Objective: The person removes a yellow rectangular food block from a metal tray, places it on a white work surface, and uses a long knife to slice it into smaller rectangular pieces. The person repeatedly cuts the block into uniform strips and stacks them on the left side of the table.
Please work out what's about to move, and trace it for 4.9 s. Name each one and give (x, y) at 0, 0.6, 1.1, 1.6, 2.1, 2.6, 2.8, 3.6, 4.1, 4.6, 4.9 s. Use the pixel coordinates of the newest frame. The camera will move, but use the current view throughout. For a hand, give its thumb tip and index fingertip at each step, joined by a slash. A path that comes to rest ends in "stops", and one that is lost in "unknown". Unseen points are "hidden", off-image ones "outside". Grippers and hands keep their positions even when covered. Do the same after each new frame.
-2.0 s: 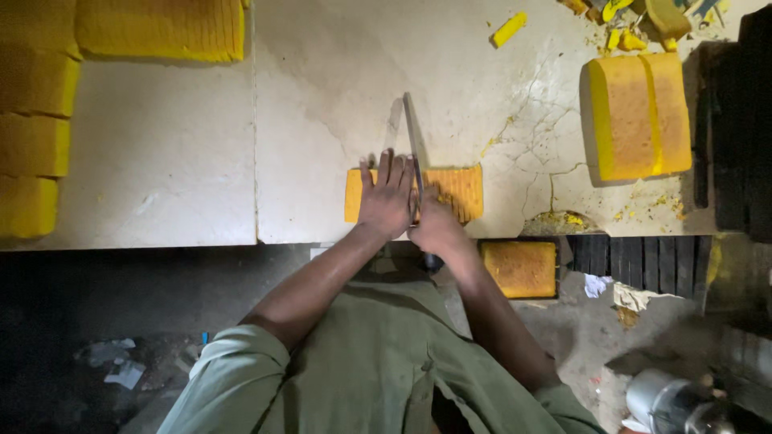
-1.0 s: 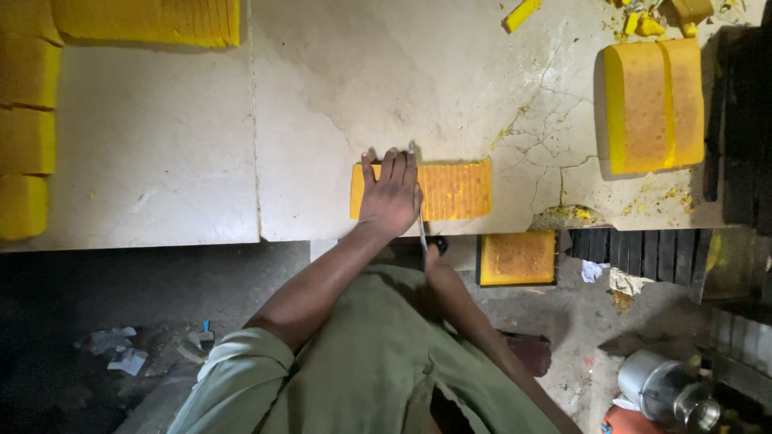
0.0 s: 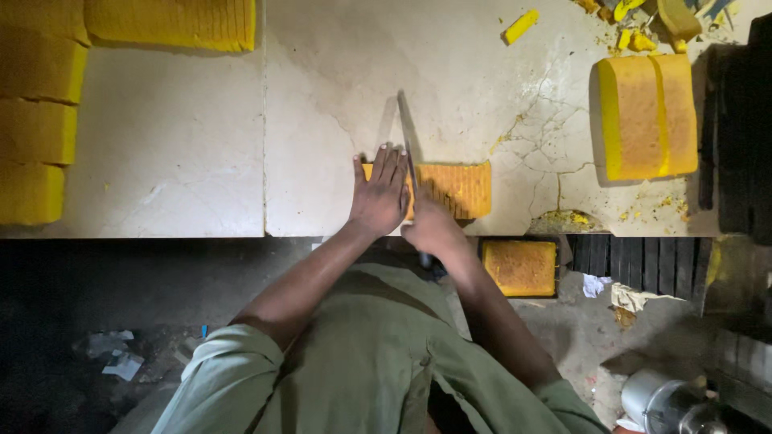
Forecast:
long knife: (413, 176) (414, 191) (415, 232) (416, 203) (411, 195) (405, 228) (405, 191) (405, 181) (404, 213) (406, 247) (400, 198)
left hand: (407, 189)/(402, 151) (404, 190)/(400, 151) (405, 191)/(399, 153) (403, 194)/(399, 157) (398, 193)/(395, 156) (397, 192)/(392, 155) (395, 193)/(394, 156) (398, 190)/(395, 154) (393, 192)/(391, 157) stops
right hand: (405, 234)/(420, 204) (405, 237)/(422, 201) (415, 271)/(429, 263) (397, 261)/(417, 221) (404, 248)/(422, 204) (402, 272)/(414, 241) (400, 238)/(413, 206) (400, 239)/(414, 199) (391, 257)/(412, 219) (401, 303)/(407, 260) (387, 250)/(411, 210)

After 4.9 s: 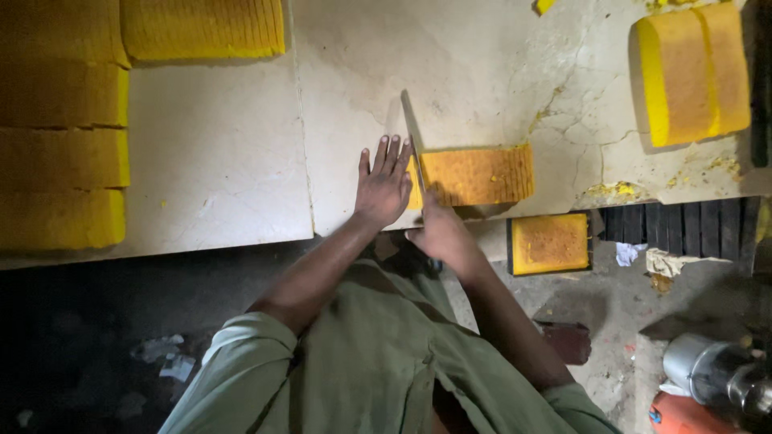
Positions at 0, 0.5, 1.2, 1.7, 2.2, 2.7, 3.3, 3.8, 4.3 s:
long knife: (421, 181) (420, 223) (417, 173) (419, 222) (454, 176) (521, 152) (363, 86) (326, 26) (452, 64)
yellow cake block: (466, 176) (466, 176) (466, 176) (466, 176) (466, 176) (466, 176) (320, 130) (240, 62) (207, 64)
thin yellow cake end slice: hidden hidden hidden hidden (401, 170) (388, 73) hidden hidden hidden
left hand: (410, 176)/(407, 141) (410, 176)/(407, 139) (407, 174)/(403, 139) (410, 173)/(407, 137) (412, 175)/(397, 159) (394, 137)/(383, 107) (322, 174)/(268, 136) (240, 114)/(192, 66) (248, 131)/(195, 104)
right hand: (411, 234)/(433, 192) (413, 272)/(427, 236) (407, 230)/(427, 199) (412, 271)/(423, 241) (449, 240)/(463, 219) (529, 209)/(534, 203) (389, 140)/(388, 127) (340, 94)/(337, 80) (479, 111)/(480, 103)

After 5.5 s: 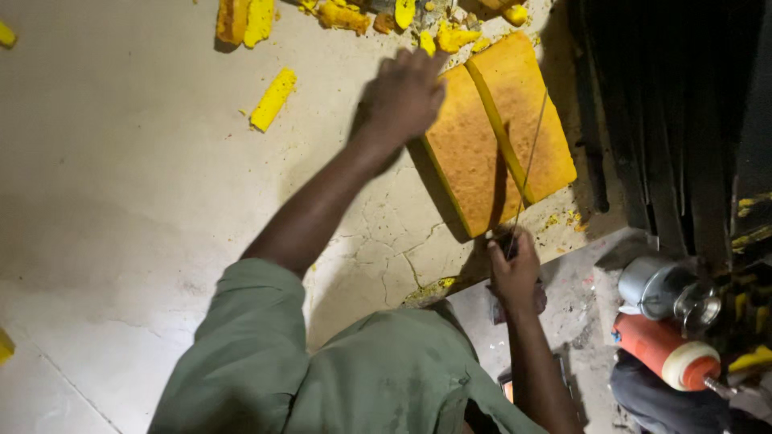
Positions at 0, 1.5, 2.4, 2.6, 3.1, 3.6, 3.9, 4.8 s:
long knife: (527, 175) (370, 305) (356, 291) (379, 274) (366, 301) (323, 292) (349, 327) (326, 281)
yellow cake block: (468, 151) (268, 343) (271, 326) (271, 326) (258, 351) (245, 380) stops
thin yellow cake trimming: hidden hidden (343, 284) (341, 277) (303, 240) stops
left hand: (436, 87)/(437, 55) (338, 327)/(318, 285) (345, 308)/(326, 276) (363, 326)/(362, 303) (276, 317)/(251, 297) (326, 314)/(302, 285) (322, 316)/(298, 287) (313, 321)/(287, 295)
right hand: (491, 241)/(502, 232) (382, 353)/(384, 338) (370, 348)/(373, 328) (381, 337)/(389, 324) (389, 346)/(391, 331) (346, 344)/(348, 319) (370, 373)/(370, 349) (348, 336)/(351, 309)

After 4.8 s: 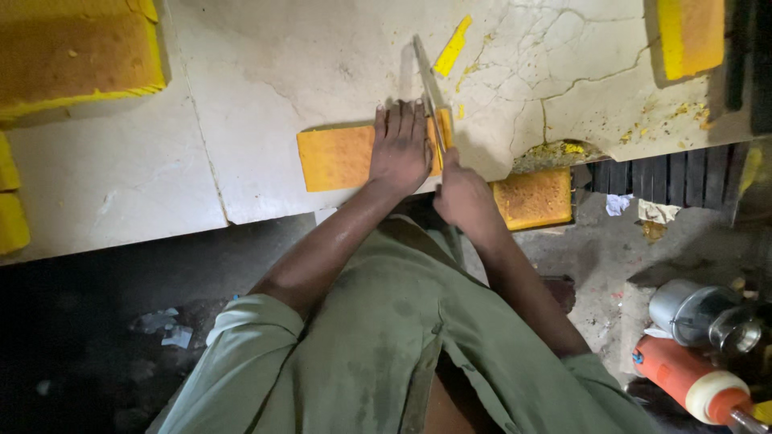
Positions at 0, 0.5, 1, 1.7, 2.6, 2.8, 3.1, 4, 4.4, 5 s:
long knife: (438, 127) (432, 154) (439, 187) (430, 182) (417, 126) (428, 183) (415, 154) (403, 136) (407, 161) (406, 181)
left hand: (430, 142)/(419, 100) (428, 142)/(415, 102) (424, 142)/(411, 101) (418, 140)/(404, 99) (411, 141)/(396, 99) (409, 147)/(397, 106) (405, 144)/(390, 104) (395, 146)/(382, 107) (393, 146)/(376, 106) (388, 146)/(371, 108)
right hand: (441, 193)/(451, 165) (434, 215)/(445, 191) (439, 248)/(447, 211) (430, 235)/(441, 209) (413, 193)/(427, 161) (424, 255)/(437, 210) (414, 214)/(428, 186) (400, 211)/(418, 171) (406, 224)/(425, 185) (412, 226)/(422, 190)

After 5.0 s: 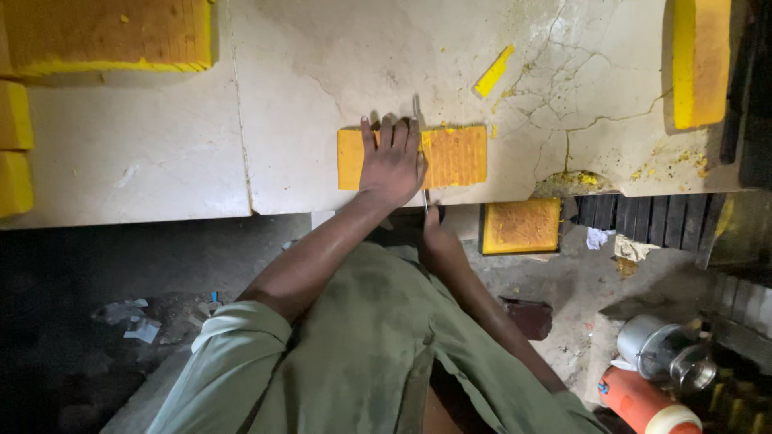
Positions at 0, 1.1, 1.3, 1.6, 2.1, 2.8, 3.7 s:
long knife: (426, 195) (430, 217) (417, 200) (410, 148) (416, 156) (412, 156) (401, 169)
left hand: (421, 160)/(410, 122) (413, 162)/(403, 123) (412, 163)/(401, 124) (406, 162)/(399, 121) (405, 159)/(395, 118) (401, 160)/(392, 119) (390, 158)/(384, 115)
right hand: (426, 239)/(440, 206) (416, 268)/(437, 235) (420, 249)/(432, 214) (411, 217)/(425, 178) (408, 219)/(422, 181) (403, 220)/(419, 183) (397, 229)/(418, 181)

